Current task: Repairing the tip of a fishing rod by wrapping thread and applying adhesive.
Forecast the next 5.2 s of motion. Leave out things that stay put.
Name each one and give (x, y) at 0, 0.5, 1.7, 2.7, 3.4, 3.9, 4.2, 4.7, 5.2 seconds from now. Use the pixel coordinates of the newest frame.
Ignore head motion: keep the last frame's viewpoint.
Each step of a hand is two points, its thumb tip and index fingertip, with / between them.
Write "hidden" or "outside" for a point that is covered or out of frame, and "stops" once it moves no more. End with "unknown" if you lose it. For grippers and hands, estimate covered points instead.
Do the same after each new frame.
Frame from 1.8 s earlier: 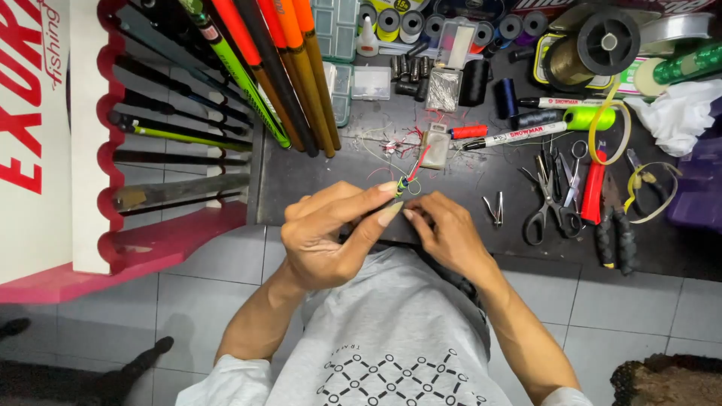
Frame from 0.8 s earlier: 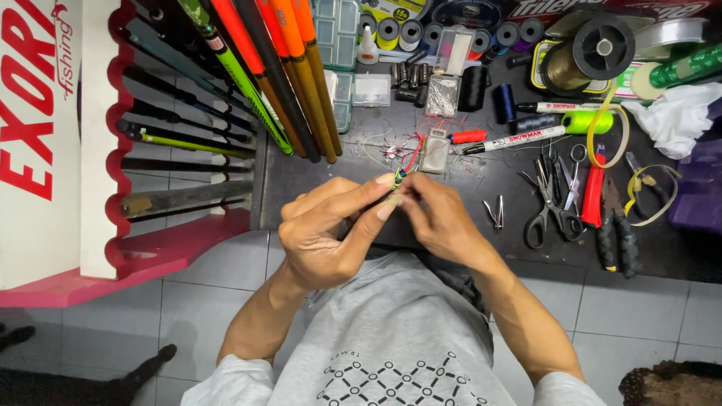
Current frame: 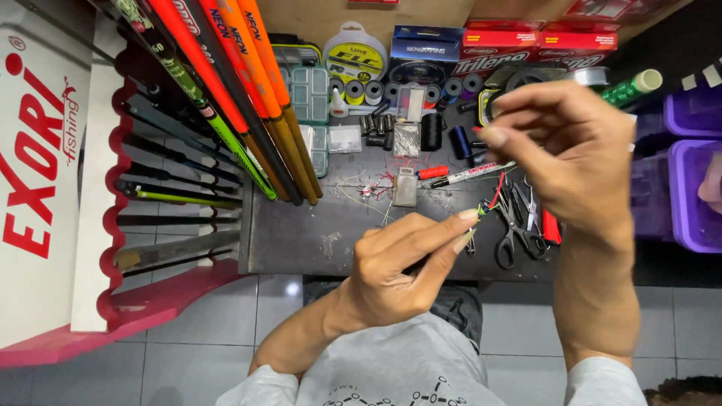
black fishing rod section with red tip cord: (481, 211) (467, 198) (473, 202) hidden (455, 196) (457, 208) (449, 198) (451, 195) (453, 208)
short red thread: (478, 130) (455, 234) (465, 236) hidden hidden hidden (434, 219) stops
left hand: (459, 236)/(470, 215) (493, 262)/(451, 204) (441, 223)/(462, 209) (449, 226)/(471, 209) (435, 219)/(448, 203) (444, 233)/(445, 208) (435, 226)/(436, 199) (438, 217)/(441, 196) (441, 235)/(443, 210)
right hand: (481, 131)/(502, 106) (478, 229)/(525, 228) (482, 238)/(540, 256) (482, 201)/(498, 217) (479, 376)/(449, 356) (540, 241)/(524, 254) (484, 242)/(458, 196) (484, 241)/(478, 234) (494, 232)/(488, 230)

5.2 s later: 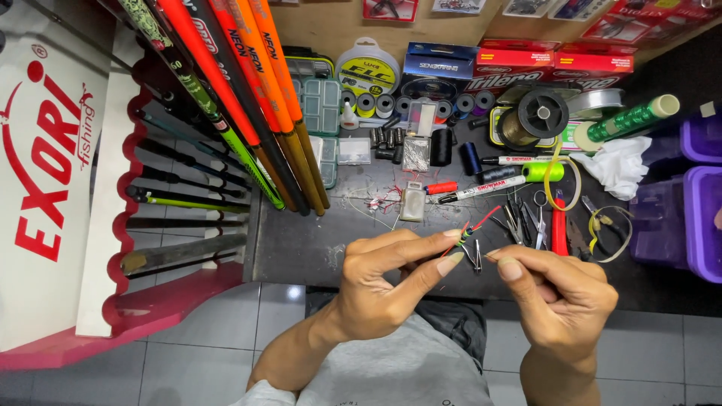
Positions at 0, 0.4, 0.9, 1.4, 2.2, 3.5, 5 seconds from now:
short red thread: (441, 247) (440, 248) (450, 274) (437, 261) hidden hidden (446, 260)

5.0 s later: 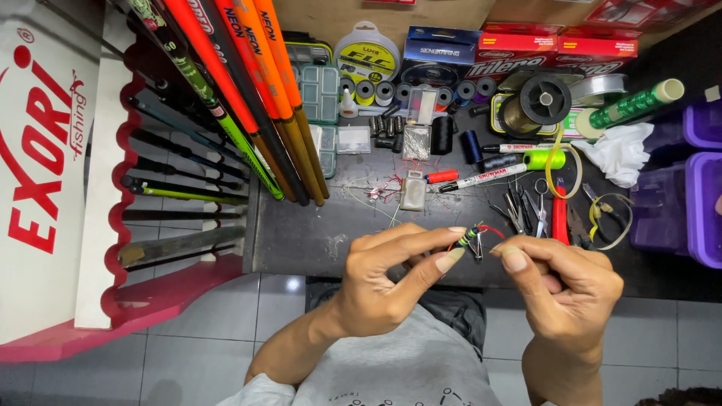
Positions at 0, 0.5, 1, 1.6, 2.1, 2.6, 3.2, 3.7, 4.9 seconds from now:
black fishing rod section with red tip cord: (467, 237) (466, 240) (471, 241) (474, 246) (470, 256) (462, 248) (474, 252) (477, 259) (485, 153)
short red thread: (450, 247) hidden hidden hidden hidden (439, 264) hidden hidden (464, 169)
left hand: (449, 259)/(458, 233) (444, 256)/(462, 232) (454, 254)/(456, 241) (450, 264)/(460, 243) (449, 272)/(466, 247) (455, 273)/(443, 235) (450, 271)/(458, 248) (451, 276)/(468, 261) (485, 186)/(457, 176)
right hand: (508, 250)/(500, 251) (506, 254)/(499, 253) (504, 255)/(495, 253) (502, 252)/(497, 245) (498, 258)/(492, 254) (502, 256)/(494, 255) (498, 259)/(492, 251) (514, 247)/(502, 261) (531, 167)/(534, 166)

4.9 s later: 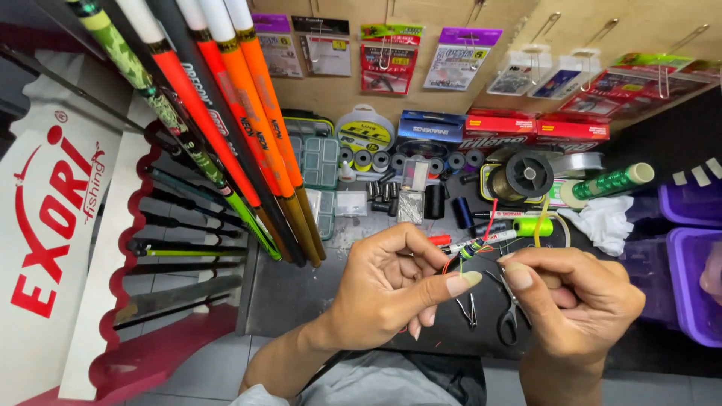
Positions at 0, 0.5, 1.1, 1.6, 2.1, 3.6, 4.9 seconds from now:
black fishing rod section with red tip cord: (466, 251) (475, 214) (477, 196) (482, 194) (477, 200) (480, 202) (502, 227)
short red thread: (448, 265) (448, 231) hidden hidden hidden (454, 219) hidden
left hand: (467, 285)/(441, 270) (475, 244)/(473, 209) (463, 214)/(473, 197) (471, 217)/(473, 191) (467, 216)/(476, 188) (481, 234)/(469, 212) (486, 228)/(500, 248)
right hand: (510, 262)/(513, 259) (517, 237)/(516, 230) (513, 235)/(515, 230) (501, 234)/(502, 231) (526, 228)/(525, 221) (519, 219)/(520, 215) (510, 229)/(506, 231)

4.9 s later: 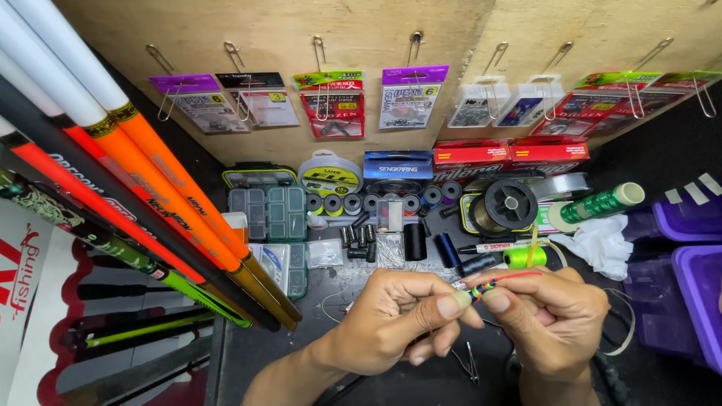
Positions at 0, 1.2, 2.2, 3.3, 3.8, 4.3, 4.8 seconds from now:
black fishing rod section with red tip cord: (477, 292) (492, 291) (473, 294) (449, 283) (448, 288) (457, 305) (465, 317)
black-handled scissors: (513, 361) (513, 361) (513, 361) (513, 361) (523, 360) outside (476, 384)
left hand: (455, 300)/(476, 322) (419, 258)/(419, 238) (455, 318)/(463, 290) (425, 307)/(431, 292) (426, 311)/(431, 300) (433, 329)/(442, 314) (437, 340)/(448, 323)
right hand: (487, 292)/(484, 292) (509, 288)/(508, 284) (500, 299)/(482, 270) (508, 372)/(520, 336) (531, 387)/(546, 348) outside/(466, 397) outside/(454, 369)

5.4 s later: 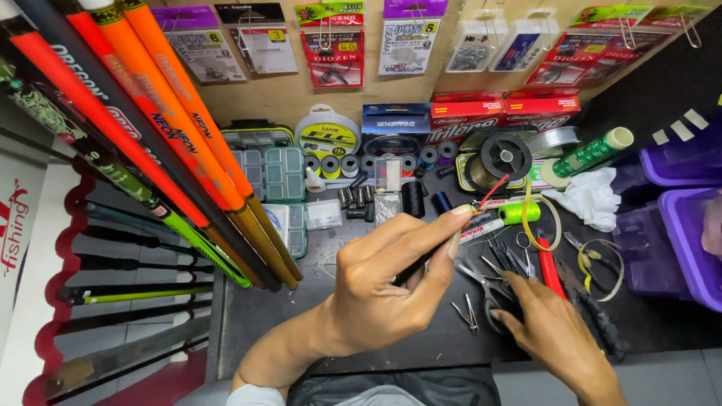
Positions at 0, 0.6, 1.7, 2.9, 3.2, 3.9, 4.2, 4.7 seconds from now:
black fishing rod section with red tip cord: (474, 211) (461, 200) (475, 198) (476, 195) (471, 192) (462, 189) (468, 191) (463, 181)
short red thread: hidden hidden hidden hidden hidden (487, 264) (487, 279) (469, 278)
left hand: (449, 242)/(462, 212) (444, 237)/(448, 201) (442, 224)/(463, 199) (444, 223)/(465, 196) (447, 231)/(463, 198) (423, 231)/(445, 193) (429, 226)/(452, 195) (430, 214)/(451, 186)
right hand: (497, 317)/(504, 274) (467, 237)/(462, 233) (475, 222)/(534, 205) (502, 229)/(493, 221) (590, 205)/(466, 127) (524, 286)/(454, 289) (519, 297)/(461, 307) (490, 287)/(449, 303)

